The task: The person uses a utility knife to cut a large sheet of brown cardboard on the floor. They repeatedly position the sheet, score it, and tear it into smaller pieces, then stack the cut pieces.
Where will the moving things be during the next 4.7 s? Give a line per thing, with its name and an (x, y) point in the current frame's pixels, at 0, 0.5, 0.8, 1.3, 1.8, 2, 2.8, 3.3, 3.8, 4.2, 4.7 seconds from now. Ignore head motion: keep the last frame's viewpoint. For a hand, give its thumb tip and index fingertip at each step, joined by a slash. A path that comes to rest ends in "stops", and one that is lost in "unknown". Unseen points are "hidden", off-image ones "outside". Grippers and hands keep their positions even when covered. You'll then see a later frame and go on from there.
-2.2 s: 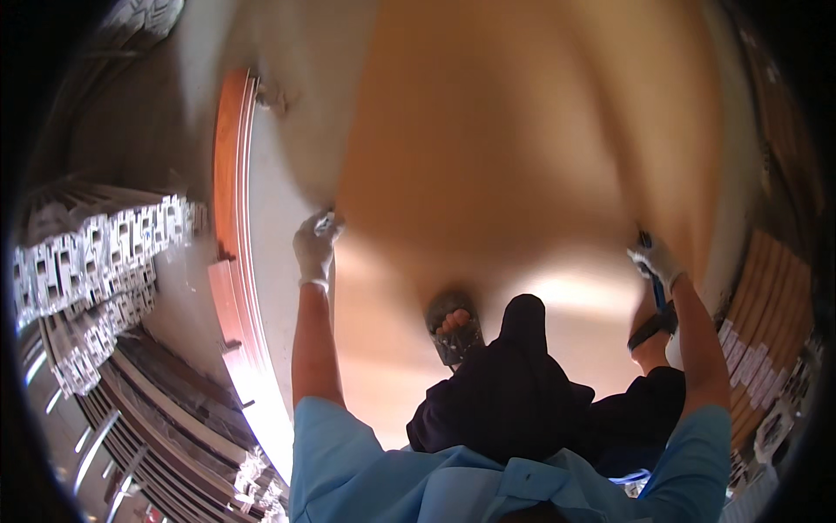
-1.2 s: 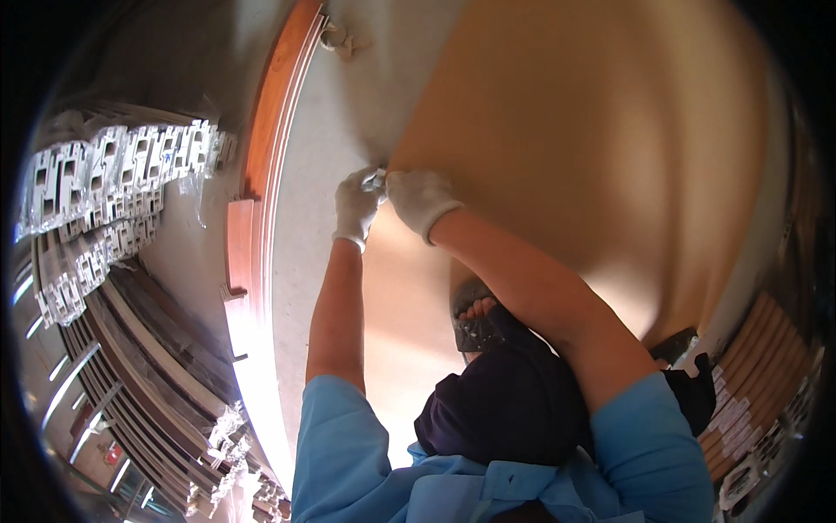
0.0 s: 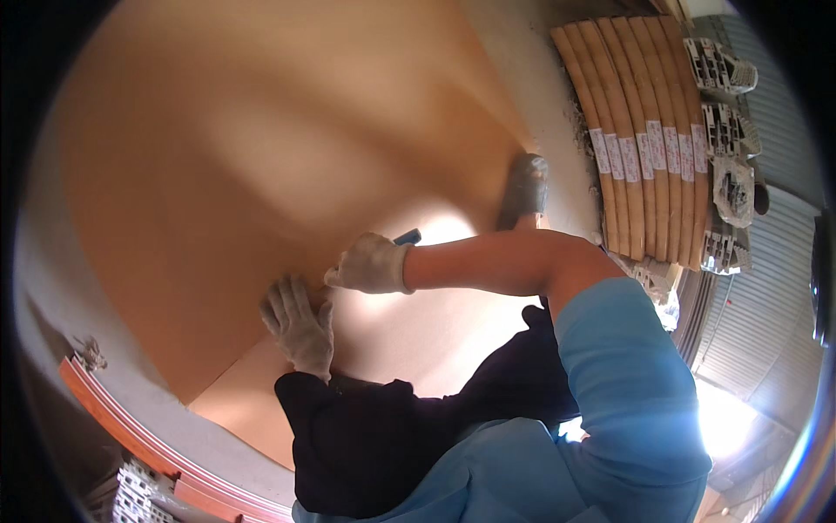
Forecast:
blue and black utility knife: (396, 243) (548, 153) (635, 133) (586, 128) (681, 84) (679, 105) (485, 189) (692, 353) (724, 522) (719, 500) (676, 517)
large brown cardboard sheet: (274, 144) (274, 144) (274, 144) (275, 146) (291, 112) (248, 105) (253, 95) (289, 84) outside hidden hidden
left hand: (329, 302)/(296, 276) (323, 307)/(286, 283) (324, 306)/(286, 283) (325, 307)/(285, 280) (210, 325)/(202, 290) (164, 308)/(166, 270) (160, 327)/(154, 283) unknown
right hand: (364, 274)/(350, 268) (524, 172)/(507, 167) (593, 136)/(594, 128) (553, 98)/(556, 103) (663, 30)/(651, 15) (669, 51)/(666, 32) (500, 55)/(470, 81) (725, 194)/(709, 214) unknown

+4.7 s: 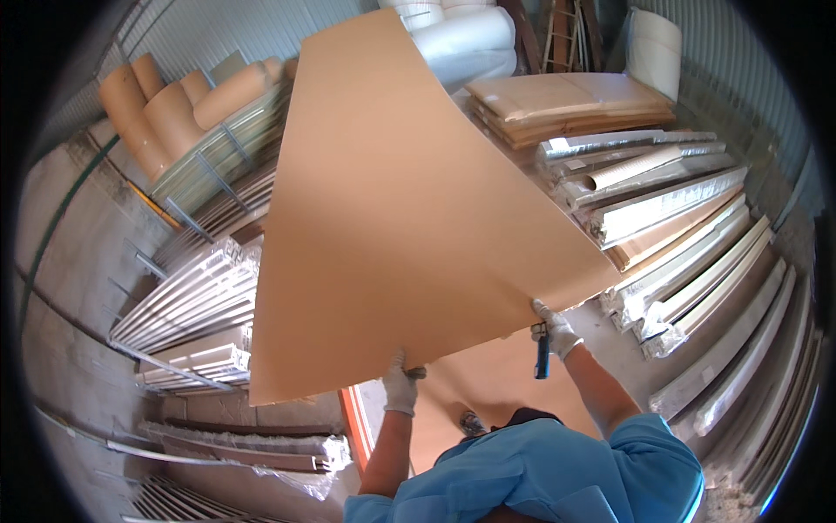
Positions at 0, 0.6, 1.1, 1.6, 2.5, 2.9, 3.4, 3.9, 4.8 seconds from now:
blue and black utility knife: (541, 350) (601, 449) outside outside outside outside outside outside outside
large brown cardboard sheet: (398, 229) (449, 296) (461, 442) (517, 518) outside outside outside outside outside
left hand: (397, 347)/(407, 346) (446, 473)/(453, 459) outside outside outside outside outside outside outside
right hand: (536, 300)/(537, 309) (610, 402)/(602, 405) outside outside outside outside outside outside outside

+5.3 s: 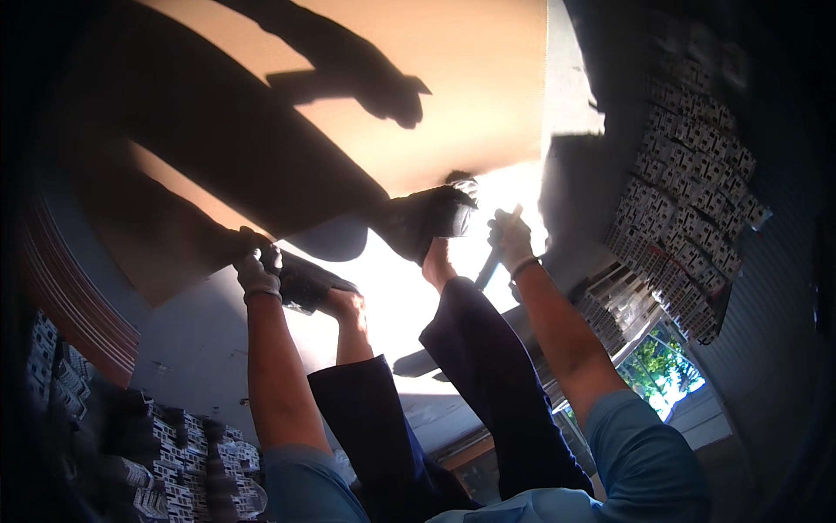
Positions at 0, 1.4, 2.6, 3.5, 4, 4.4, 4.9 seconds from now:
blue and black utility knife: (492, 259) (678, 378) hidden hidden hidden hidden hidden
left hand: (252, 237)/(245, 230) outside/(213, 519) unknown
right hand: (499, 213)/(496, 214) (711, 311)/(707, 314) unknown

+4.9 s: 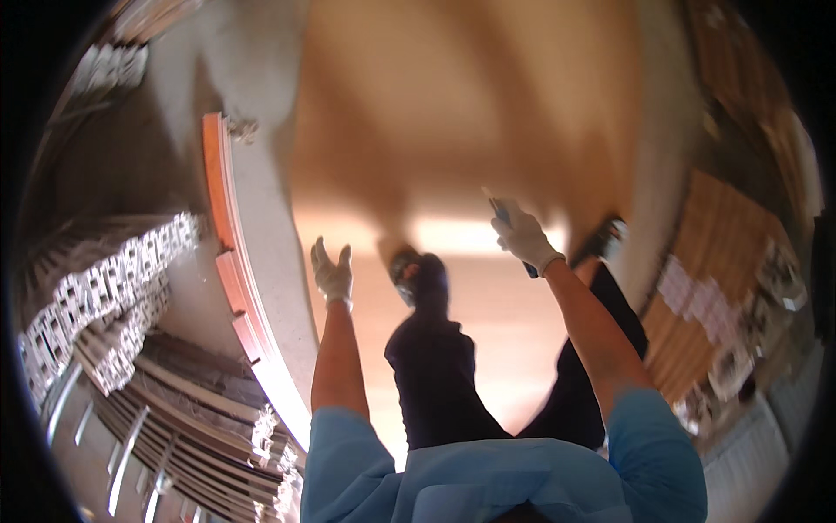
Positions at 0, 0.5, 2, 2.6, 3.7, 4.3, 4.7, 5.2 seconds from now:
blue and black utility knife: (515, 237) (361, 198) (452, 214) (529, 228) (633, 213) (692, 235) (634, 233) (638, 231)
large brown cardboard sheet: (464, 92) (464, 92) (464, 92) (464, 92) (464, 92) (500, 108) (466, 95) (435, 70)
long aluminium straightedge bar: hidden hidden hidden hidden hidden (495, 215) (495, 215) (465, 211)
left hand: (347, 248)/(318, 238) (310, 200)/(293, 196) (302, 210)/(293, 201) (430, 197)/(427, 179) (435, 205)/(424, 178) (421, 184)/(422, 160) (358, 165)/(330, 153) (286, 188)/(278, 190)
right hand: (494, 222)/(495, 209) (364, 202)/(365, 195) (463, 217)/(461, 212) (496, 223)/(486, 211) (625, 215)/(630, 223) (704, 210)/(695, 203) (625, 221)/(632, 234) (631, 220)/(634, 228)

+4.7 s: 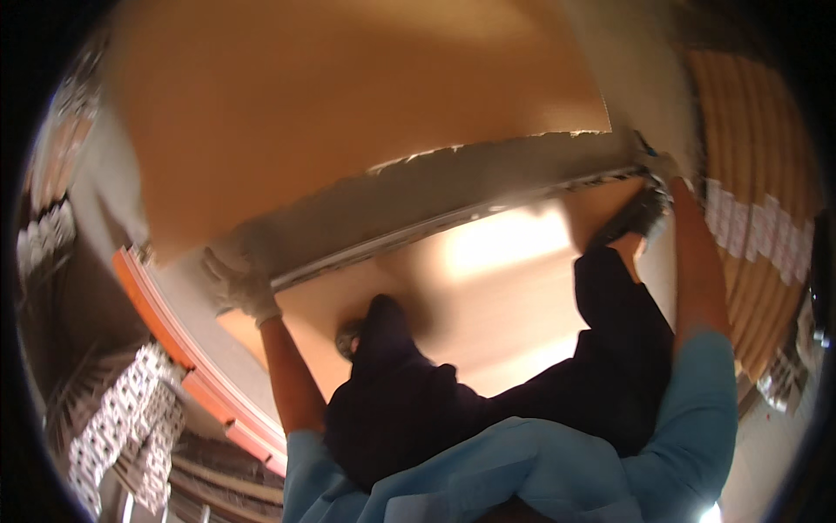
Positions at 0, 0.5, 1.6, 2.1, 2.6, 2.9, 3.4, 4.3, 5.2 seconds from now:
blue and black utility knife: (653, 163) (656, 158) (651, 160) (554, 206) (548, 117) (509, 159) (423, 202) outside outside
large brown cardboard sheet: (346, 85) (304, 77) (304, 77) (304, 77) (304, 77) (287, 58) (256, 53) hidden hidden
long aluminium straightedge bar: (438, 224) (414, 229) (442, 233) (422, 233) (422, 233) (422, 233) (422, 233) hidden hidden
left hand: (242, 244)/(206, 248) (218, 284)/(216, 286) (226, 298)/(215, 301) (347, 276)/(333, 251) (312, 209)/(305, 194) (253, 140)/(274, 127) (268, 93)/(291, 88) (139, 485)/(178, 440) outside
right hand: (637, 152)/(651, 166) (643, 147)/(650, 157) (639, 159)/(651, 165) (542, 216)/(542, 196) (512, 89)/(522, 94) (498, 103)/(498, 110) (439, 116)/(411, 123) unknown

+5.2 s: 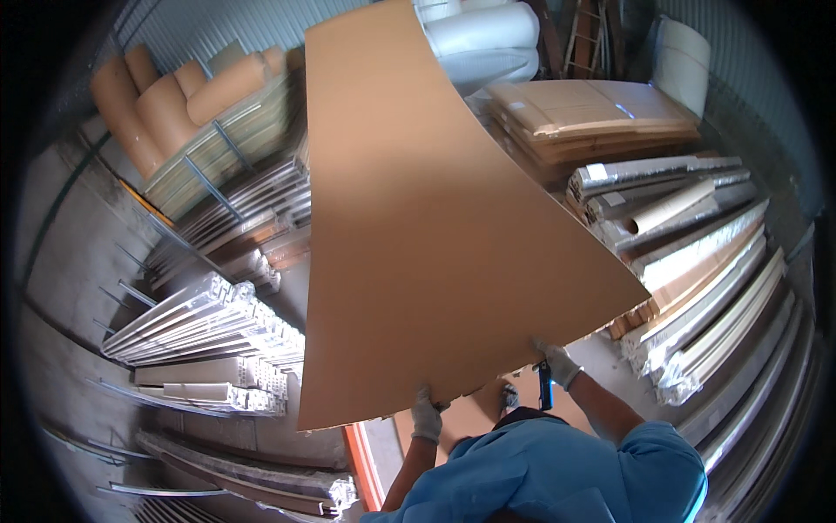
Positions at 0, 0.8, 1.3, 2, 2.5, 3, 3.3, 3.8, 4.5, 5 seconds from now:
blue and black utility knife: (545, 384) (585, 500) outside outside hidden hidden outside outside outside outside
large brown cardboard sheet: (431, 248) (452, 317) (491, 463) outside outside outside outside outside outside outside
left hand: (421, 381)/(429, 379) (445, 514)/(449, 497) outside outside outside outside outside outside outside outside
right hand: (535, 336)/(529, 343) (597, 465)/(586, 463) outside outside unknown

